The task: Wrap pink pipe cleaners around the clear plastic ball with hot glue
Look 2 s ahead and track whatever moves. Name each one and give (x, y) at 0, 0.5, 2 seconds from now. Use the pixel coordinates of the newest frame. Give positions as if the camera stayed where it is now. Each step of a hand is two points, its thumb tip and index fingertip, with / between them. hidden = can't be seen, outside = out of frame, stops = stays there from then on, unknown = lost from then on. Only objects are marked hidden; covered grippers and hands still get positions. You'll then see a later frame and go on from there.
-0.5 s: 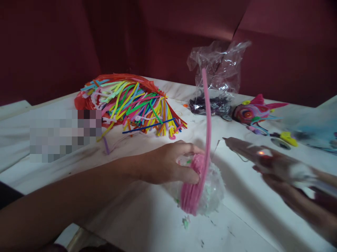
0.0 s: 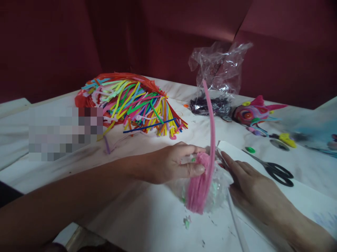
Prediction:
clear plastic ball with pink wrapping: (206, 183) (207, 187) (207, 192)
long pink pipe cleaner: (213, 137) (227, 136) (223, 118)
hot glue gun: (227, 175) (244, 201) (244, 201)
left hand: (209, 172)/(210, 156) (210, 179)/(213, 159) (211, 211)/(212, 173)
right hand: (237, 182)/(221, 153) (246, 188)/(239, 177) (221, 178)/(215, 185)

